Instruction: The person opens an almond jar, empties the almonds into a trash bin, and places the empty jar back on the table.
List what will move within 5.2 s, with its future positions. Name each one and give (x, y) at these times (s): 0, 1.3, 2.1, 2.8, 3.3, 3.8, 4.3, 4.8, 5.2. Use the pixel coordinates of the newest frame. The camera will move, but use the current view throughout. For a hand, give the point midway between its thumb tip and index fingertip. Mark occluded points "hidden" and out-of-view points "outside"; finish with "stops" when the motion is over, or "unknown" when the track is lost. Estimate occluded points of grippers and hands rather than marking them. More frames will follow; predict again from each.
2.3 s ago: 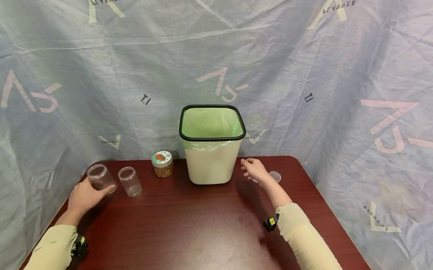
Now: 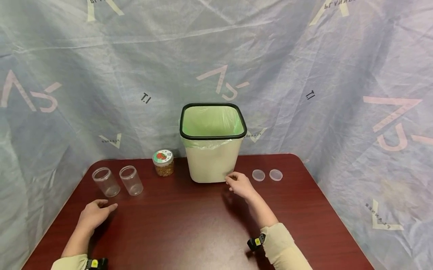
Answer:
clear jar of almonds: (164, 165) (164, 165) (164, 164) (164, 162) (164, 163) (167, 164) (165, 170) (172, 179) (186, 185)
jar lid with green and red label: (162, 156) (162, 156) (163, 156) (163, 156) (164, 157) (167, 159) (166, 164) (176, 173) (192, 180)
left hand: (111, 202) (162, 176) (162, 167) (164, 163) (164, 164) (168, 165) (167, 171) (175, 180) (188, 186)
right hand: (226, 178) (201, 187) (199, 188) (199, 188) (199, 188) (205, 186) (212, 187) (216, 187) (219, 182)

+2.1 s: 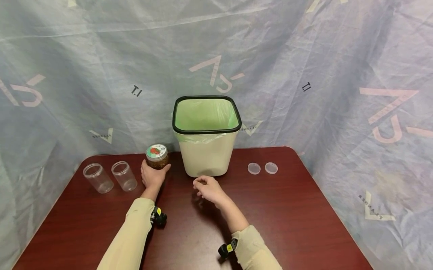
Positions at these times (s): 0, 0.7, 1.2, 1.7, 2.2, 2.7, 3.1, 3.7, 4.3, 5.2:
clear jar of almonds: (158, 160) (158, 158) (158, 158) (161, 160) (159, 166) (166, 175) (180, 181) (190, 186) (195, 187) (196, 188)
jar lid with green and red label: (156, 151) (156, 151) (158, 152) (161, 154) (160, 159) (170, 169) (186, 175) (199, 182) (204, 183) (210, 182)
left hand: (156, 162) (158, 158) (158, 159) (162, 160) (160, 167) (169, 176) (182, 182) (192, 186) (197, 187) (195, 191)
right hand: (193, 183) (194, 183) (194, 183) (200, 181) (206, 182) (210, 182) (214, 177) (208, 179) (203, 183) (205, 181)

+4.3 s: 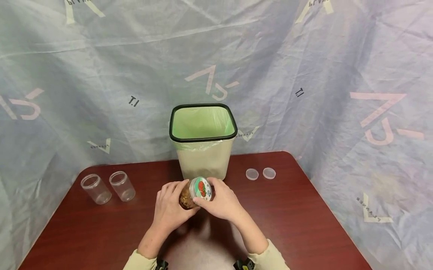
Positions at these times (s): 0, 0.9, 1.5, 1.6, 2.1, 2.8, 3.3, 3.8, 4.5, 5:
clear jar of almonds: (193, 194) (194, 195) (192, 198) (192, 198) (194, 199) stops
jar lid with green and red label: (202, 190) (207, 188) (206, 192) (207, 192) (209, 194) (210, 199) (207, 195) (206, 196) (208, 198) (209, 198)
left hand: (194, 194) (193, 198) (191, 201) (192, 201) (194, 203) stops
right hand: (201, 190) (202, 188) (200, 193) (201, 194) (203, 196) (203, 205) (210, 187) (203, 196) (204, 198) (210, 192)

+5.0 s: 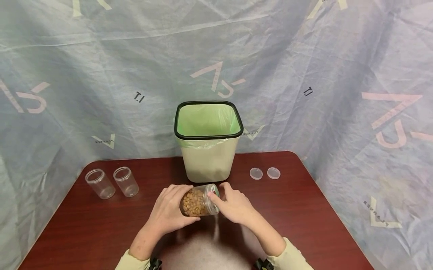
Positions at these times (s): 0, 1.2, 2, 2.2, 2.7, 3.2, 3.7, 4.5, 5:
jar lid with green and red label: (213, 197) (211, 197) (208, 200) (208, 204) (212, 208) (219, 204) (232, 200) (244, 196) (257, 190)
right hand: (214, 191) (209, 191) (203, 200) (203, 206) (210, 209) (218, 205) (231, 199) (243, 196) (258, 191)

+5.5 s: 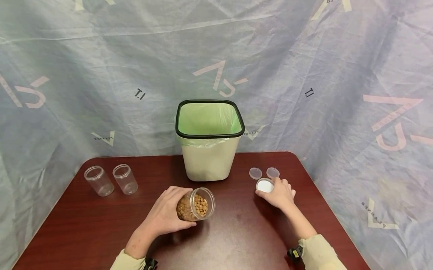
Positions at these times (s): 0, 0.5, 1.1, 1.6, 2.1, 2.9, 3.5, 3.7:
clear jar of almonds: (196, 205) (194, 205) (193, 204) (193, 205) (194, 205) (194, 204) (195, 192) (192, 185)
left hand: (195, 208) (193, 208) (192, 208) (192, 208) (193, 209) (192, 207) (192, 196) (191, 188)
right hand: (266, 187) (268, 186) (268, 187) (268, 186) (268, 164) (251, 120) (240, 117) (241, 118)

